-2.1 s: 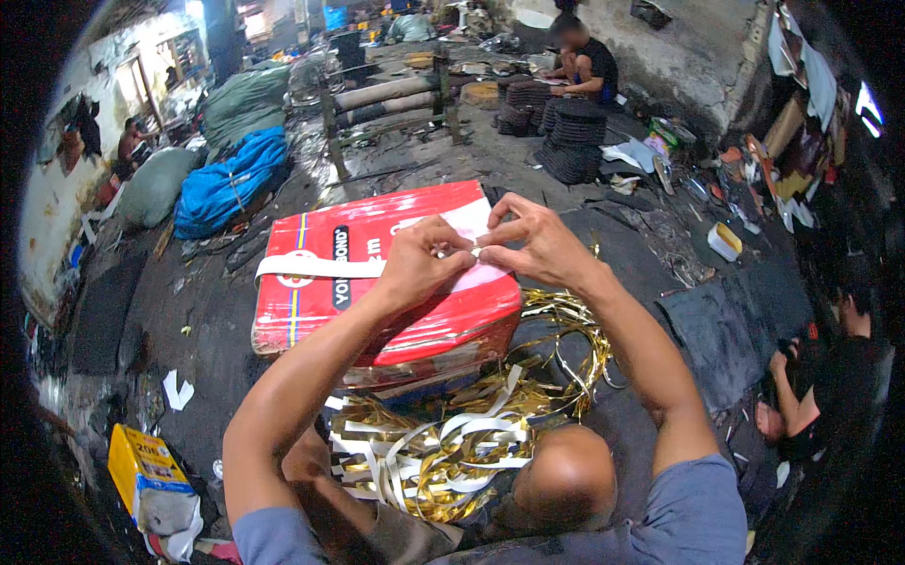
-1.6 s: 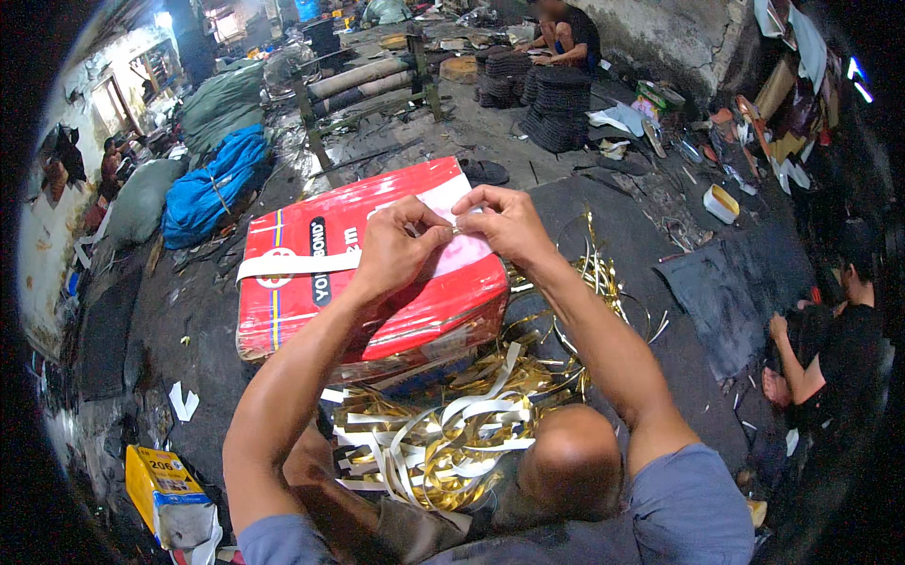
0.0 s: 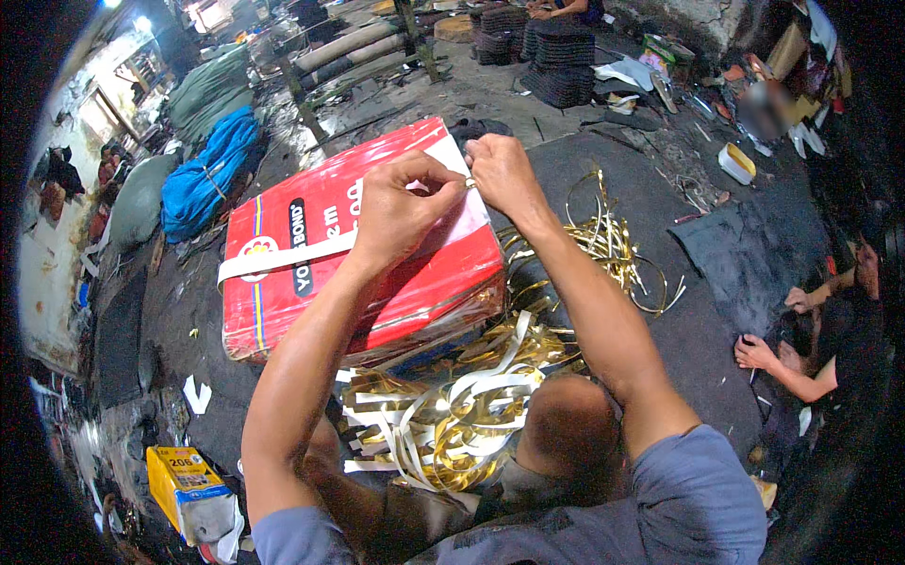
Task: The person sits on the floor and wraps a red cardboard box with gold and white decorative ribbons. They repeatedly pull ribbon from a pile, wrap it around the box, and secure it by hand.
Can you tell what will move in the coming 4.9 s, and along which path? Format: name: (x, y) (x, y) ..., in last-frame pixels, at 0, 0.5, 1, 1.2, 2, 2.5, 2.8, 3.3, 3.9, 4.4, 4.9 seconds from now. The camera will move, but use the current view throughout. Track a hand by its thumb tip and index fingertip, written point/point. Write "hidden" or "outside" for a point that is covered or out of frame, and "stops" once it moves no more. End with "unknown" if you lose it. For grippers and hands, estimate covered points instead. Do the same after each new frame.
gold and white ribbon strip: (328, 247) (347, 241) (473, 186) (473, 192) (499, 251) (525, 257) hidden hidden hidden hidden hidden
gold and white ribbon strip: hidden hidden hidden hidden hidden hidden hidden hidden (559, 337) (547, 315) (373, 280)
left hand: (457, 188)/(455, 186) (457, 186)/(458, 184) (463, 187)/(463, 185) (462, 186)/(462, 185) (457, 202)/(468, 189) (439, 215)/(457, 176) (471, 212)/(477, 160) (481, 408)/(465, 333) (450, 474)/(455, 460) (481, 444)/(481, 458) (326, 320)/(336, 325)
right hand: (461, 151)/(468, 164) (478, 193)/(481, 206) (500, 249)/(502, 257) (504, 267)/(506, 273) (534, 295)/(540, 291) (567, 282)/(571, 278) (604, 267)/(616, 265) (473, 416)/(461, 388) (669, 308)/(644, 274) (622, 89)/(632, 102) (440, 228)/(453, 225)

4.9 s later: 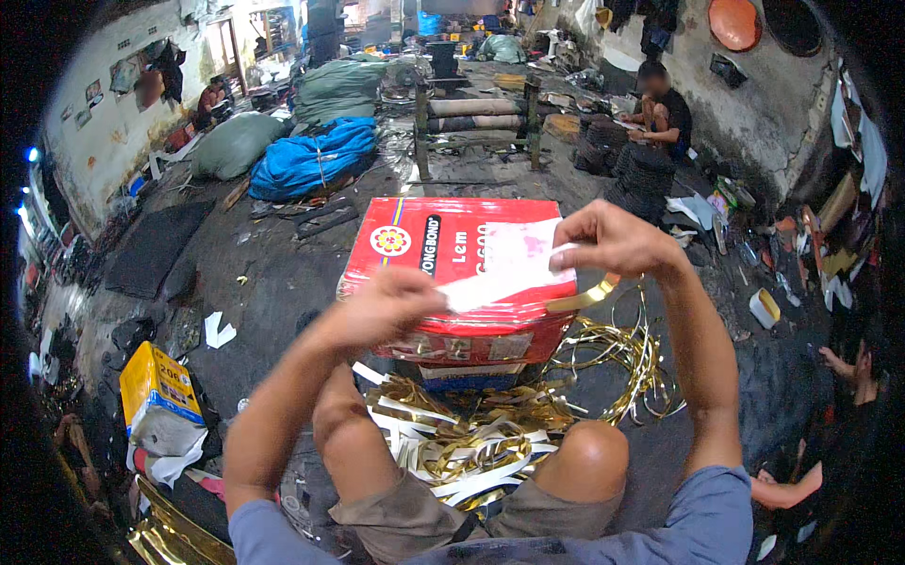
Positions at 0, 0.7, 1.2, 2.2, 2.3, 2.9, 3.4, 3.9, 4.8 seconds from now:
gold and white ribbon strip: (495, 285) (435, 268) (435, 253) (433, 259) (434, 260) (438, 261) (440, 263) (439, 264) (558, 263)
left hand: (449, 299)/(446, 309) (548, 261)/(540, 241) (542, 262)/(543, 255) (532, 263)/(529, 261) (531, 264)/(527, 264) (549, 254)/(545, 253) (556, 250)/(554, 253) stops
right hand: (554, 267)/(556, 271) (545, 259)/(548, 245) (555, 262)/(556, 255) (546, 263)/(551, 256) (542, 262)/(550, 257) (552, 243)/(562, 262) (576, 235)/(573, 256) (563, 228)/(560, 245) (547, 319)/(545, 326)

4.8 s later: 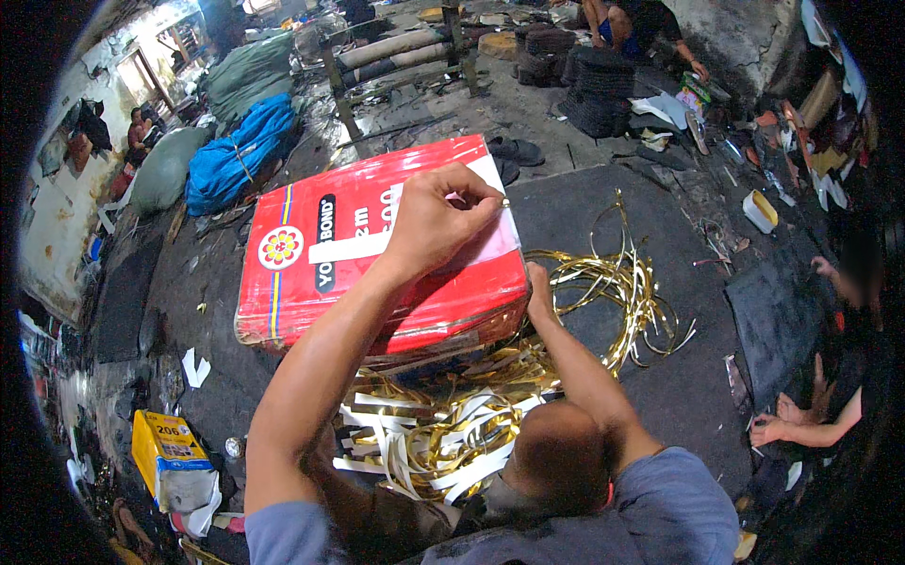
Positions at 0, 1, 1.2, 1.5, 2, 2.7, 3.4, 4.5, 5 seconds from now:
gold and white ribbon strip: (506, 205) (517, 272) (517, 269) (521, 267) (574, 287) hidden hidden hidden hidden
gold and white ribbon strip: hidden hidden hidden hidden hidden hidden (462, 300) (326, 262) (332, 256)
left hand: (491, 203)/(489, 204) (484, 215)/(492, 205) (476, 221)/(492, 209) (479, 221)/(494, 207) (482, 245)/(496, 192) (499, 266)/(522, 225) (358, 396)/(360, 380) (470, 225)/(464, 210) (468, 224)/(468, 217)
right hand: (513, 266)/(513, 273) (539, 319)/(546, 320) (543, 317)/(548, 319) (557, 314)/(559, 317) (589, 312)/(594, 318) (504, 413)/(510, 402) (654, 134)/(628, 110) (485, 217)/(486, 203) (494, 227)/(488, 209)

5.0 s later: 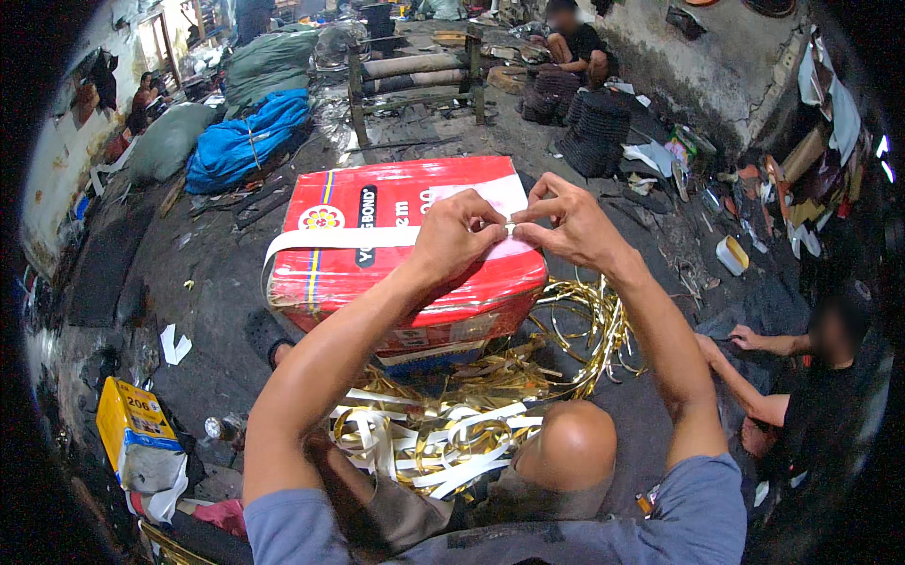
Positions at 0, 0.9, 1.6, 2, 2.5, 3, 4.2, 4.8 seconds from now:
gold and white ribbon strip: (371, 237) (382, 241) (389, 237) (382, 241) (400, 243) (511, 229) (599, 307) (558, 310)
left hand: (498, 228)/(496, 223) (513, 217)/(508, 218) (522, 213)/(516, 217) (516, 216)/(512, 218) (514, 217)/(512, 219) (517, 220)/(515, 219) (523, 337)/(508, 355) (466, 301)/(465, 299)
right hand: (521, 233)/(516, 218) (521, 204)/(525, 228) (565, 173)/(539, 207) (521, 189)/(519, 208) (508, 251)/(502, 262) (499, 315)/(497, 320) (698, 228)/(689, 237) (632, 248)/(631, 244)

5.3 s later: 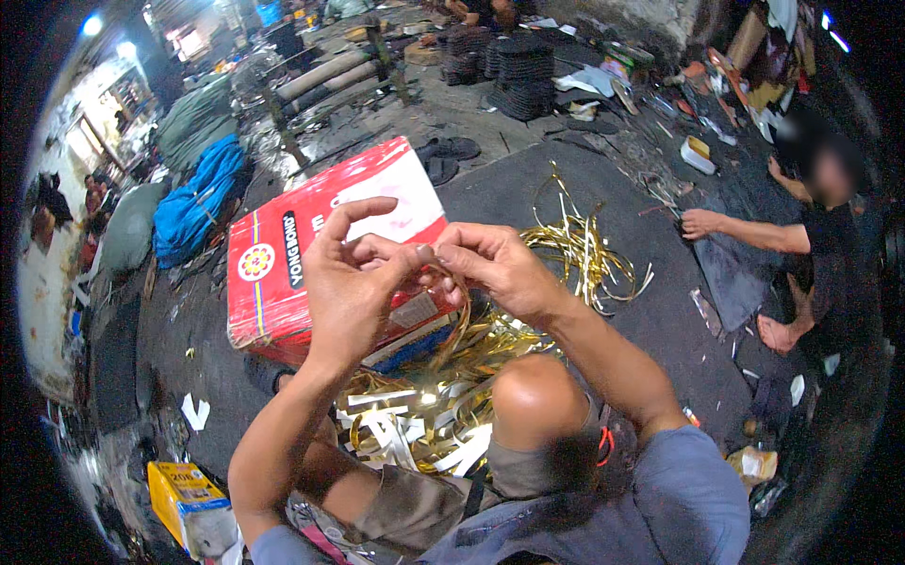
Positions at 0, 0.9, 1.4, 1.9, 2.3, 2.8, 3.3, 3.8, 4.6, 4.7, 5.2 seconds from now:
gold and white ribbon strip: (461, 322) (451, 347) (488, 324) (446, 262) (423, 265) hidden hidden hidden hidden hidden hidden
gold and white ribbon strip: hidden hidden hidden hidden hidden hidden hidden (478, 366) (317, 262) (303, 265) (304, 258)
left hand: (419, 251)/(396, 206) (431, 258)/(415, 206) (450, 268)/(448, 230) (395, 246)/(392, 215) (264, 287)/(269, 263) (377, 366)/(369, 339) (420, 401)/(412, 377) (467, 378)/(435, 316) (306, 229)/(293, 191) (383, 215)/(378, 181) (414, 213)/(407, 209)
right hand: (437, 250)/(426, 267) (451, 262)/(453, 249) (471, 252)/(465, 266) (469, 271)/(470, 282) (562, 215)/(566, 225) (473, 379)/(474, 362) (464, 397)/(466, 385) (453, 355)/(454, 339) (407, 205)/(412, 177) (401, 212)/(408, 182) (425, 210)/(425, 199)

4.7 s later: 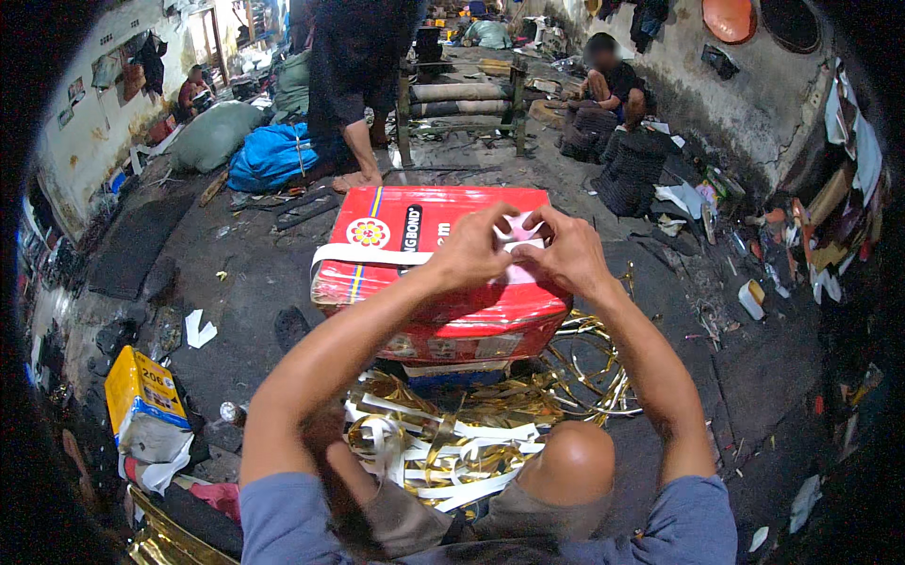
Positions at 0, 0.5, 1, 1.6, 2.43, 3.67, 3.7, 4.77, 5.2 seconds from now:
gold and white ribbon strip: (403, 257) (411, 252) (412, 251) (413, 253) (428, 260) (537, 274) (536, 274) (545, 332) (596, 369)
left hand: (499, 250)/(506, 217) (530, 261)/(522, 254) (525, 261)/(520, 258) (525, 255)/(523, 255) (550, 252)/(546, 255) (546, 259)/(545, 259) (544, 259)/(544, 259) (524, 267)/(536, 258) (555, 278)/(562, 234)
right hand: (516, 254)/(530, 231) (541, 262)/(543, 253) (546, 263)/(545, 251) (546, 245)/(555, 245) (572, 216)/(563, 246) (521, 353)/(520, 359) (520, 357)/(520, 362) (547, 377)/(552, 377) (622, 376)/(632, 382)

